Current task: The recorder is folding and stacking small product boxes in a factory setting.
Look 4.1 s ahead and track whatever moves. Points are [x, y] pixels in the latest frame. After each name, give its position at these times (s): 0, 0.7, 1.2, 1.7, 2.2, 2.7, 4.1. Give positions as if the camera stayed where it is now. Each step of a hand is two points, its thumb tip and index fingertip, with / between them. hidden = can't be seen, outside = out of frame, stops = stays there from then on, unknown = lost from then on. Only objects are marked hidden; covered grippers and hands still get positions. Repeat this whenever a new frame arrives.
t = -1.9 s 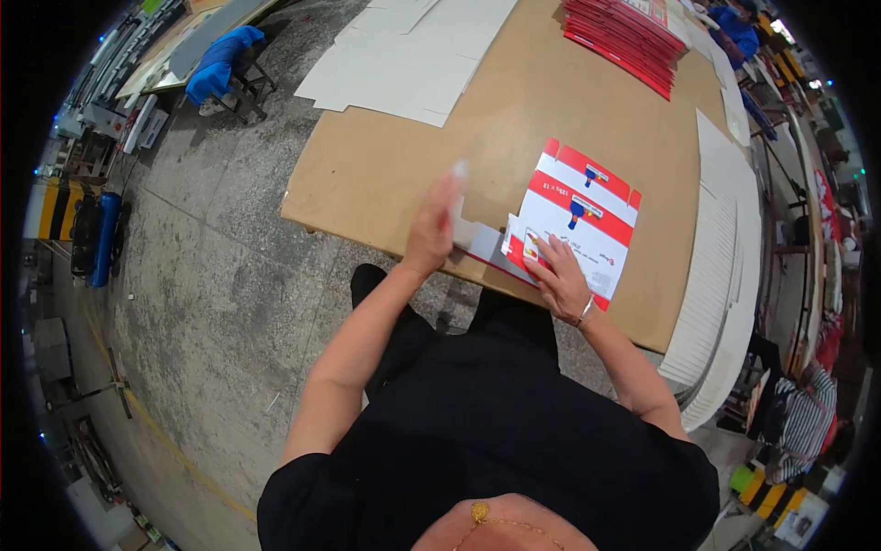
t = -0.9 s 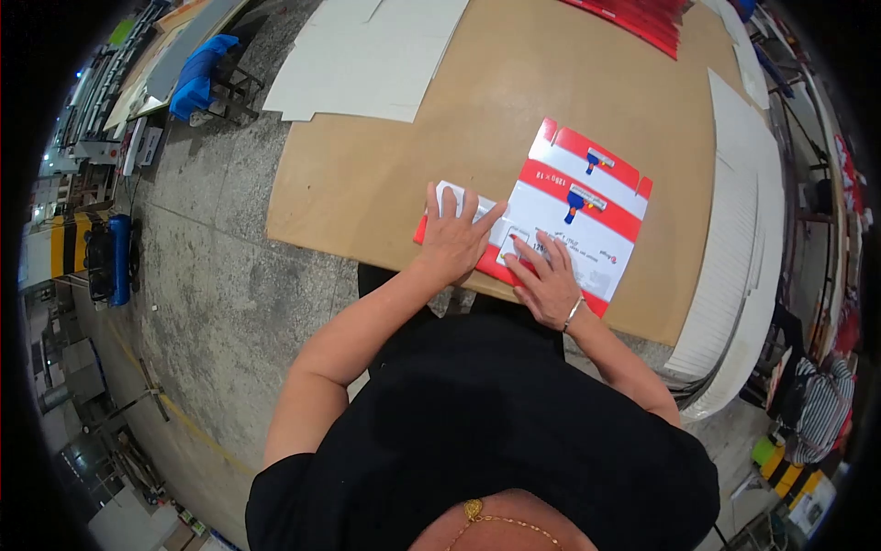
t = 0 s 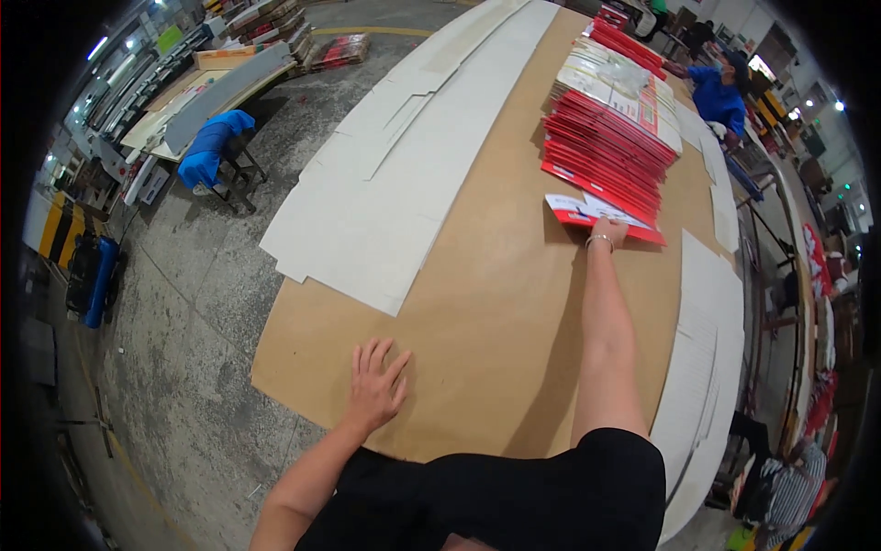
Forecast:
red and white printed carton: [600, 214] [576, 182] hidden hidden hidden hidden hidden
red and white printed carton: [361, 241] [361, 241] [361, 241] [335, 230] [356, 250] [428, 364] [476, 424]
left hand: [403, 383]/[407, 354] [385, 392]/[391, 363] [398, 372]/[398, 349] [399, 365]/[395, 343] [336, 415]/[337, 396] [430, 386]/[423, 351] [458, 424]/[478, 405]
right hand: [603, 214]/[613, 222] [557, 177]/[585, 178] [352, 300]/[347, 258] [363, 288]/[350, 258] [464, 318]/[440, 304] [497, 423]/[481, 398] [490, 453]/[489, 445]

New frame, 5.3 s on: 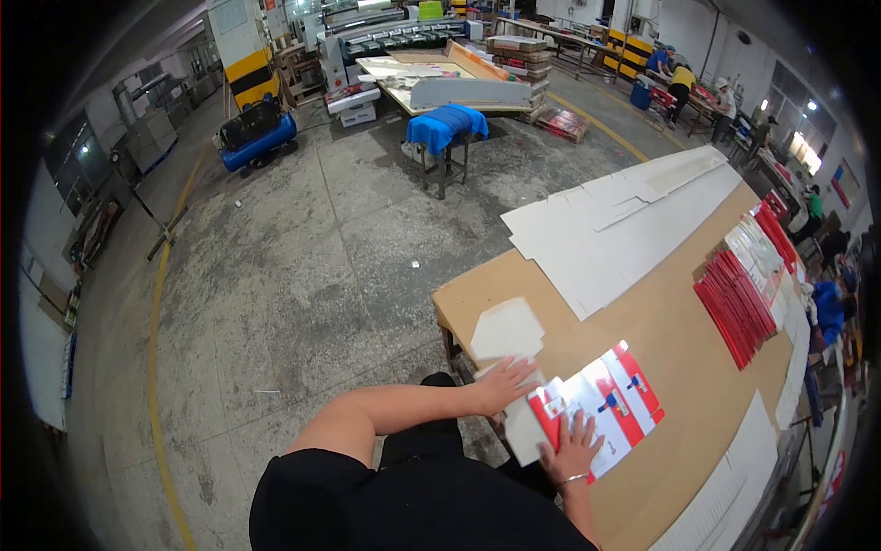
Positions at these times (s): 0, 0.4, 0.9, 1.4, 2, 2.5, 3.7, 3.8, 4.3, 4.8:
red and white printed carton: [585, 409] [603, 419] [630, 430] [604, 420] [605, 429] [591, 425] [606, 430] [607, 431] [610, 433] [611, 437]
left hand: [499, 417]/[535, 384] [517, 418]/[519, 413] [538, 426]/[536, 416] [539, 405]/[552, 391] [489, 402]/[520, 395] [499, 355]/[503, 341] [531, 421]/[554, 402] [531, 421]/[554, 403] [553, 413]/[576, 394] [565, 406]/[577, 379]
right hand: [544, 444]/[565, 417] [592, 468]/[607, 448] [594, 480]/[613, 460] [557, 457]/[578, 430] [561, 462]/[580, 435] [536, 454]/[554, 428] [540, 450]/[552, 428] [539, 451]/[552, 428] [543, 458]/[554, 436] [547, 463]/[558, 439]

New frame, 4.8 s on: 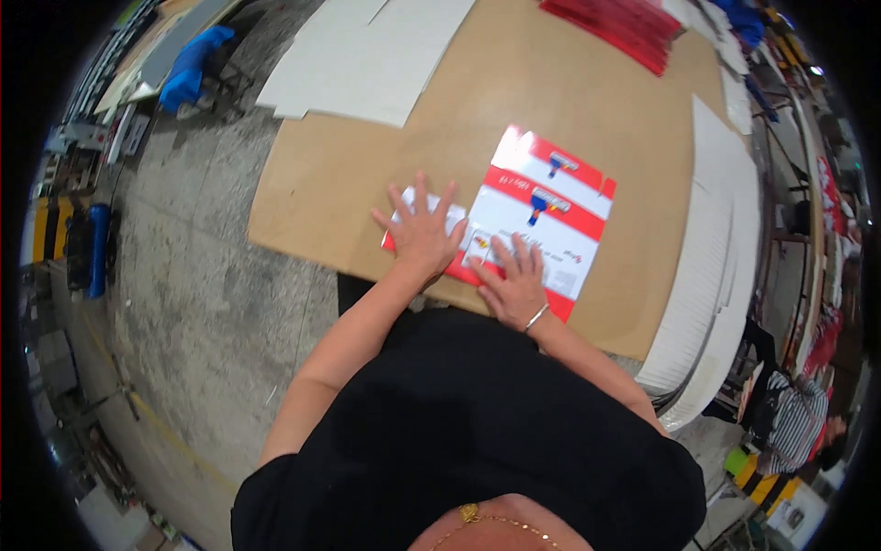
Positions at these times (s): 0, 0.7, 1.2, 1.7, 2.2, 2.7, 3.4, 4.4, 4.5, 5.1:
red and white printed carton: [530, 227] [573, 95] [591, 51] [589, 50] hidden hidden hidden hidden hidden hidden
red and white printed carton: [351, 69] [351, 69] [351, 69] [351, 69] [353, 63] [396, 133] [512, 219] [516, 233] [515, 234] [538, 250]
left hand: [457, 222]/[449, 186] [418, 209]/[413, 174] [413, 221]/[410, 185] [420, 227]/[420, 191] [410, 204]/[405, 173] [308, 212]/[291, 195] [470, 293]/[469, 245] [466, 270]/[465, 262] [473, 267]/[469, 257] [451, 281]/[476, 248]
right hand: [483, 293]/[473, 265] [621, 132]/[620, 124] [565, 45]/[586, 56] [502, 56]/[509, 55] [347, 136]/[347, 99] [504, 176]/[488, 166] [516, 320]/[529, 283] [558, 290]/[592, 270] [558, 283]/[590, 264] [499, 307]/[499, 295]

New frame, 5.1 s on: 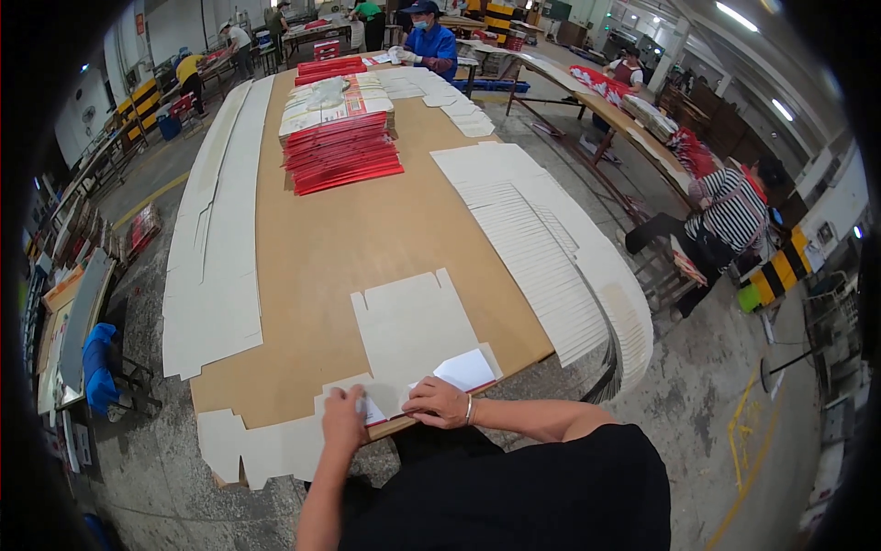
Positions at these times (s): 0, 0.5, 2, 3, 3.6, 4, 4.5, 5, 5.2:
red and white printed carton: [399, 358] [429, 366] [385, 359] [392, 361] [395, 358] [397, 354] [367, 244] [347, 190] [342, 197]
left hand: [375, 428]/[371, 393] [419, 439]/[429, 405] [332, 429]/[316, 420] [339, 423]/[335, 393] [356, 418]/[349, 392] [352, 398]/[341, 375] [305, 404]/[286, 383] [311, 413]/[294, 390] unknown
right hand: [416, 416]/[407, 409] [431, 407]/[426, 420] [396, 424]/[374, 401] [416, 412]/[382, 412] [409, 419]/[380, 415] [412, 421]/[385, 408] [413, 240]/[411, 234] [343, 190]/[360, 188] [335, 206]/[358, 193]

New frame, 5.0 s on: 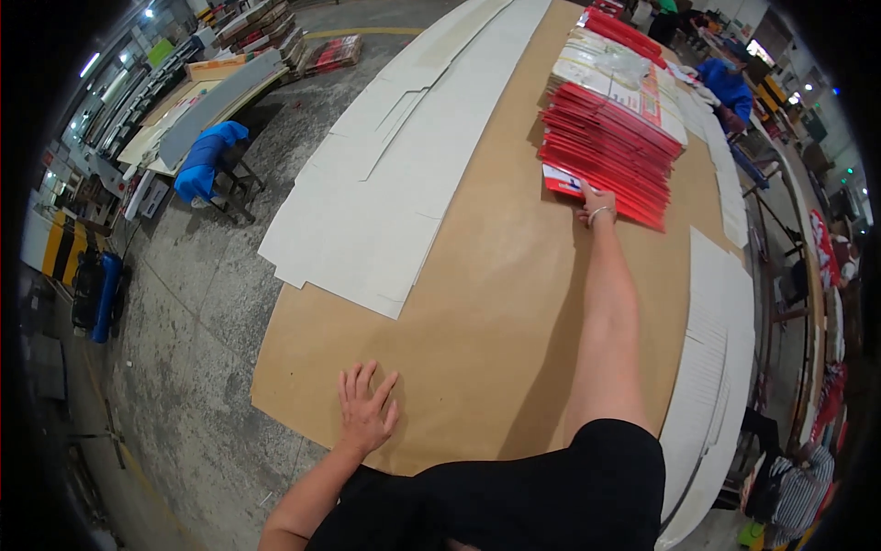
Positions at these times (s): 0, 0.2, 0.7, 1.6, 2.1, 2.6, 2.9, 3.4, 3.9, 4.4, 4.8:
red and white printed carton: [361, 245] [361, 245] [361, 245] [361, 245] [344, 239] [474, 373] [487, 456] [468, 423] [493, 439] [508, 453] [512, 443]
right hand: [581, 188]/[597, 198] [562, 198]/[591, 199] [410, 252]/[416, 223] [383, 308]/[386, 269] [363, 298]/[359, 268] [523, 398]/[510, 395] [546, 409]/[532, 408] [514, 430]/[512, 408] [504, 467]/[502, 439] [547, 497]/[548, 478] [564, 469]/[599, 443]

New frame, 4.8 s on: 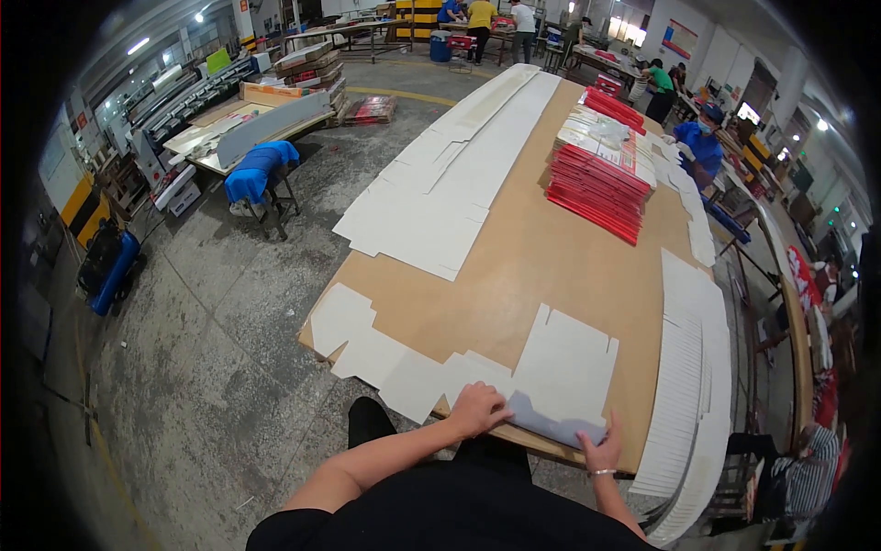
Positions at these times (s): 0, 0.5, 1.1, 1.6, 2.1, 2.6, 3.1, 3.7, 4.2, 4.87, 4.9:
red and white printed carton: [537, 379] [537, 382] [555, 406] [510, 362] [537, 364] [535, 371] [527, 372] [532, 374] [538, 335] [596, 241] [604, 239]
left hand: [506, 415]/[507, 402] [482, 422]/[508, 406] [519, 451]/[543, 431] [456, 447]/[442, 408] [434, 407]/[446, 401] [420, 404]/[431, 386] [419, 352]/[397, 329] [461, 397]/[473, 373] [457, 354]/[460, 329] [446, 358]/[451, 332] [448, 360]/[452, 333]
right hand: [578, 438]/[607, 413] [526, 437]/[528, 420] [541, 443]/[529, 450] [512, 419]/[508, 395] [514, 425]/[518, 394] [505, 422]/[509, 395] [507, 427]/[504, 400] [502, 430]/[484, 412] [545, 398]/[541, 371] [607, 256]/[610, 255] [608, 248]/[611, 247]

